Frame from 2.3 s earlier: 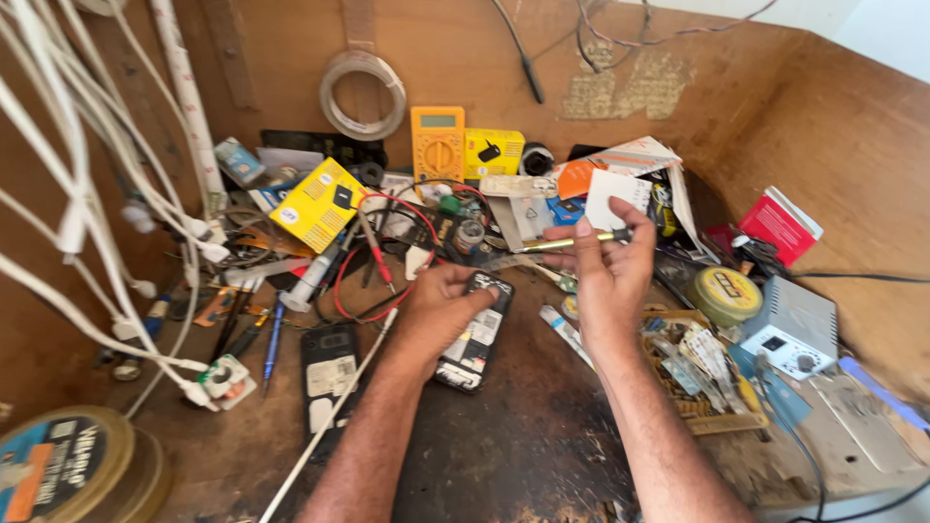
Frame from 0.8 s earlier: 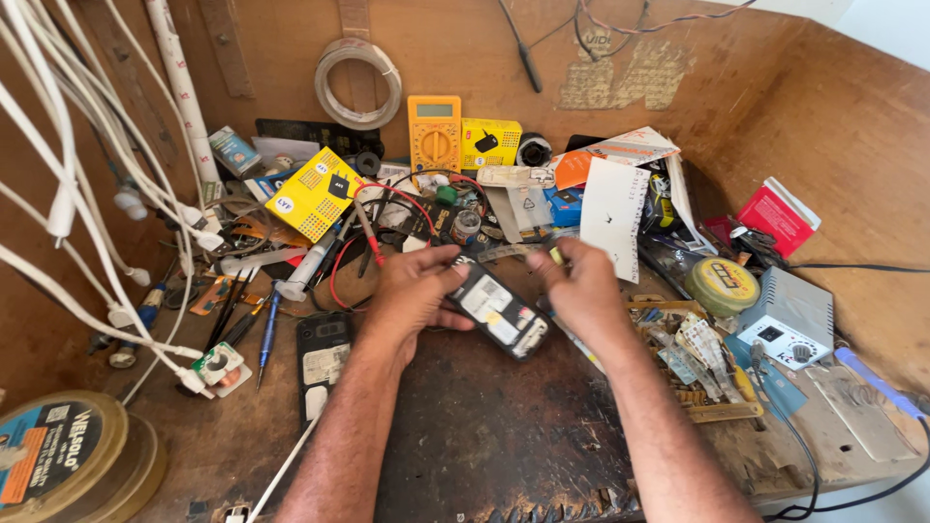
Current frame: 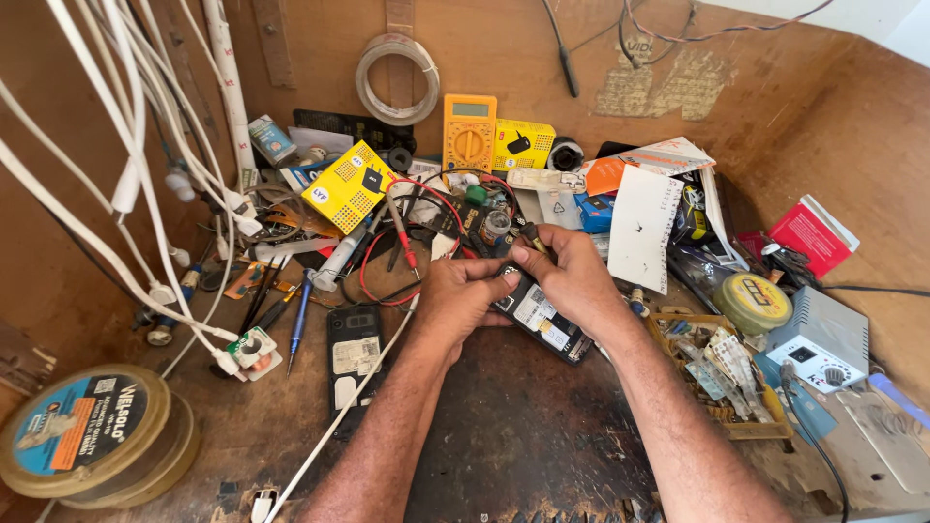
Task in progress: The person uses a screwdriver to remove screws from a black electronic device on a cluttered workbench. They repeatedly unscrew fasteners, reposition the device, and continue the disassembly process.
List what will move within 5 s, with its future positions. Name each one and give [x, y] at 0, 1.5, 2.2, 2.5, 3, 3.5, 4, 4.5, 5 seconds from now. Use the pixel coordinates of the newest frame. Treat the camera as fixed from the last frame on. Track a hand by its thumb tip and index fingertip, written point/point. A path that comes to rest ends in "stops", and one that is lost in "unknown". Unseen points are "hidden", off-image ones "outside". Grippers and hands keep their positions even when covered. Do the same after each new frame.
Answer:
yellow precision screwdriver with black cap: [539, 244] [557, 231] [560, 238] [556, 245] [551, 247] [549, 248] [547, 250] [538, 246] [548, 244]
right hand: [514, 252]/[513, 253] [545, 233]/[531, 231] [557, 231]/[583, 205] [558, 237]/[578, 210] [553, 240]/[574, 212] [551, 241]/[570, 215] [548, 240]/[564, 216] [526, 237]/[545, 216] [542, 228]/[567, 216]

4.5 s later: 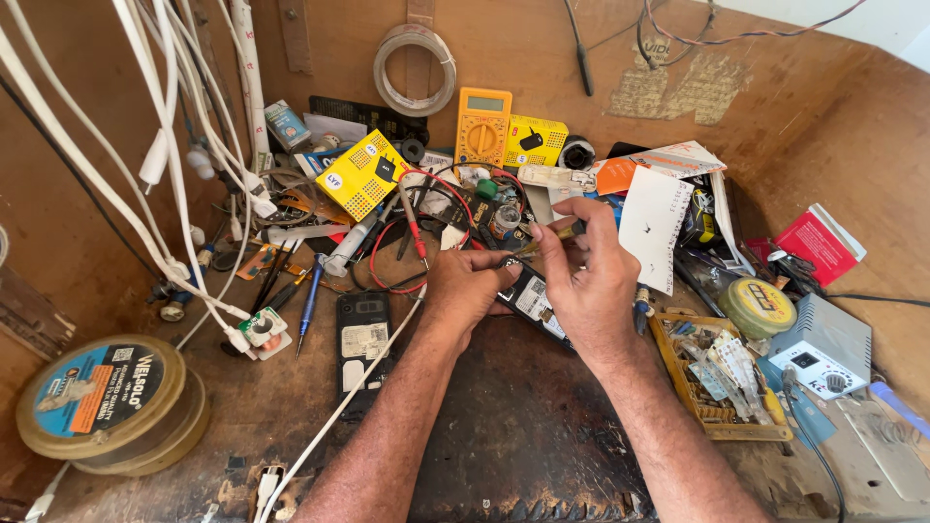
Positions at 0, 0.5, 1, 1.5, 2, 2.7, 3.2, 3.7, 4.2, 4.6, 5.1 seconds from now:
right hand: [541, 229]/[561, 209] [557, 220]/[582, 209] [554, 229]/[575, 214] [552, 231]/[571, 216] [555, 230]/[574, 215] [566, 229]/[586, 216] [569, 232]/[591, 217] [568, 229]/[589, 216] [566, 229]/[585, 216] stops

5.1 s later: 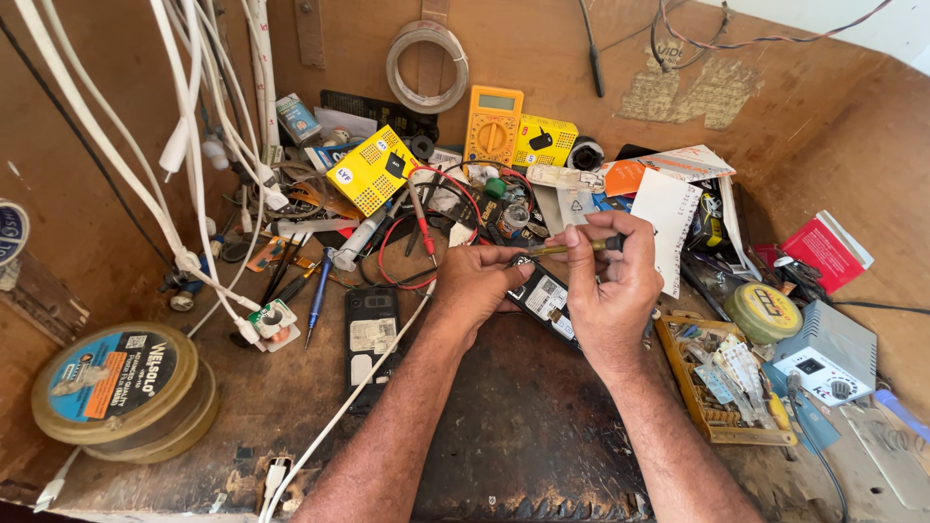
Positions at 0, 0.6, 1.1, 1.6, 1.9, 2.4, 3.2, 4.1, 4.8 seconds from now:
yellow precision screwdriver with black cap: [573, 247] [571, 248] [567, 248] [567, 246] [559, 242] [557, 226] stops
right hand: [574, 231]/[593, 219] [571, 232]/[589, 220] [570, 231]/[586, 220] [567, 231]/[585, 221] [558, 226]/[573, 212] [548, 230]/[561, 199] [543, 223]/[560, 192] stops

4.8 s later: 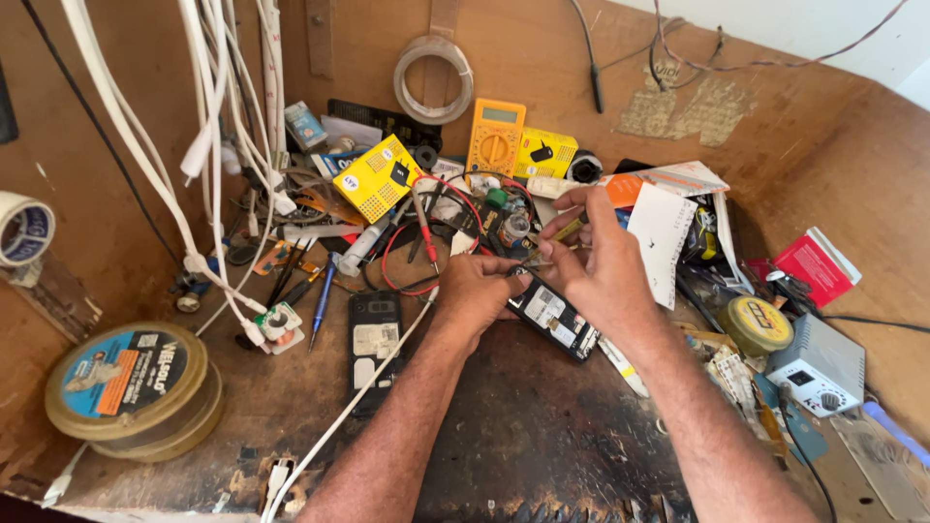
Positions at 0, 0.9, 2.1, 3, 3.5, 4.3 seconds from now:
right hand: [548, 242]/[560, 206] [545, 235]/[564, 213] [547, 254]/[559, 231] [553, 251]/[561, 236] [550, 254]/[563, 237] [542, 262]/[555, 242]

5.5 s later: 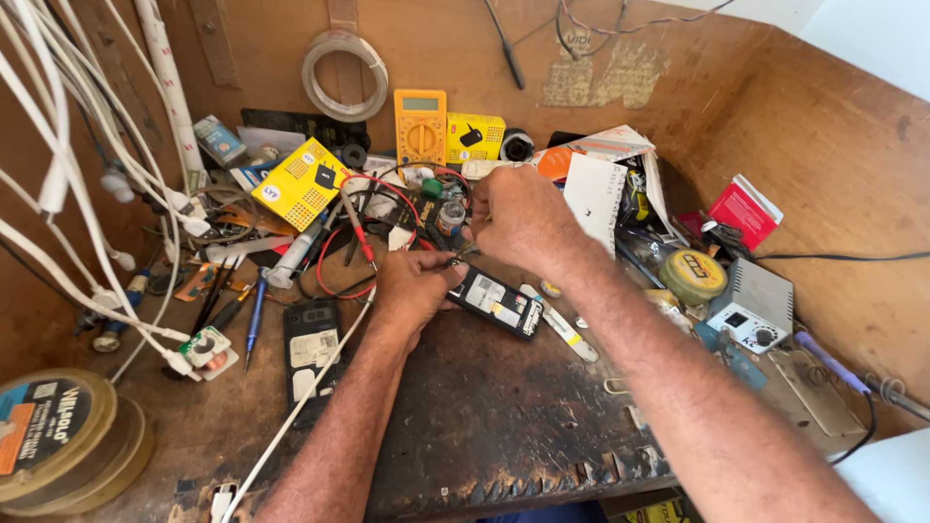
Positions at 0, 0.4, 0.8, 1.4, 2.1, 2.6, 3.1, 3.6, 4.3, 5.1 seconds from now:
black mobile phone with exposed back: [494, 301] [492, 295] [459, 222] [441, 231] [450, 250] [456, 261] [429, 253] [435, 252] [450, 264] [446, 287]
yellow precision screwdriver with black cap: [478, 232] [494, 235] [583, 213] [555, 278] [555, 273] [529, 278] [519, 287] [533, 289] [511, 288] [533, 280]
left hand: [463, 268]/[463, 262] [462, 263]/[461, 255] [425, 230]/[406, 207] [431, 236]/[444, 214] [443, 241]/[457, 228] [436, 231]/[462, 225] [402, 225]/[428, 212] [411, 227]/[429, 203] [430, 237]/[444, 207] [442, 250]/[454, 247]
right hand: [475, 235]/[484, 226] [485, 227]/[503, 224] [597, 201]/[599, 206] [524, 301]/[555, 298] [531, 284]/[535, 281] [526, 286]/[540, 279] [496, 309]/[508, 302] [512, 299]/[522, 294] [487, 299]/[505, 302] [507, 285]/[515, 287]

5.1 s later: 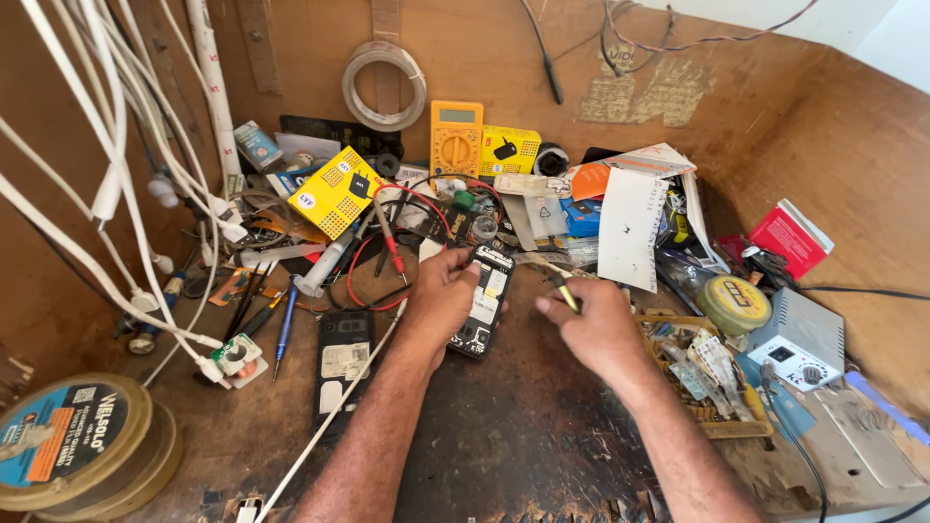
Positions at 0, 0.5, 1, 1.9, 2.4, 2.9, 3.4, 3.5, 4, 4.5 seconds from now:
black mobile phone with exposed back: [480, 302] [482, 306] [485, 317] stops
yellow precision screwdriver with black cap: [570, 301] [552, 305] [568, 272] [532, 250] [533, 251] [536, 251] [587, 211] [565, 226] [556, 239] [551, 251]
left hand: [477, 265]/[489, 262] [492, 277]/[496, 268] [501, 281]/[504, 275] [511, 289]/[510, 269] [511, 289]/[510, 272] [510, 290]/[511, 273] [503, 289]/[504, 269] stops
right hand: [543, 304]/[550, 306] [525, 317]/[540, 318] [551, 271]/[549, 273] [508, 253]/[511, 263] [507, 256]/[509, 260] [510, 256]/[506, 259] [573, 205]/[559, 199] [560, 216]/[557, 202] [559, 237]/[580, 209] [554, 246]/[570, 221]

